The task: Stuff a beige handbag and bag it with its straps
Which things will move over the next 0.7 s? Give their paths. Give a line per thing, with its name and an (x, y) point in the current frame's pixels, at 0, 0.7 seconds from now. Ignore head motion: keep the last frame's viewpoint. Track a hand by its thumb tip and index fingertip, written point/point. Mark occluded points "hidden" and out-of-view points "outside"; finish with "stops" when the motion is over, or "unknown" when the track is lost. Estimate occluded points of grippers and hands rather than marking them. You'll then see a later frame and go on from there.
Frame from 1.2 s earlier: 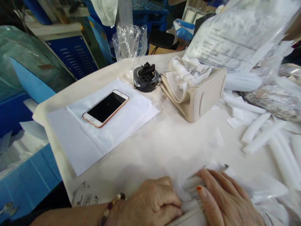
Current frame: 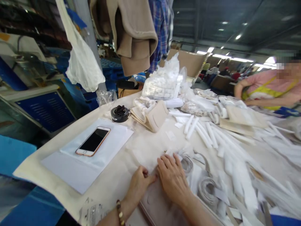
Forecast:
beige handbag: (162, 204) (178, 214)
left hand: (154, 176)/(148, 175) (148, 169)/(151, 171)
right hand: (161, 167)/(158, 161) (162, 198)/(162, 180)

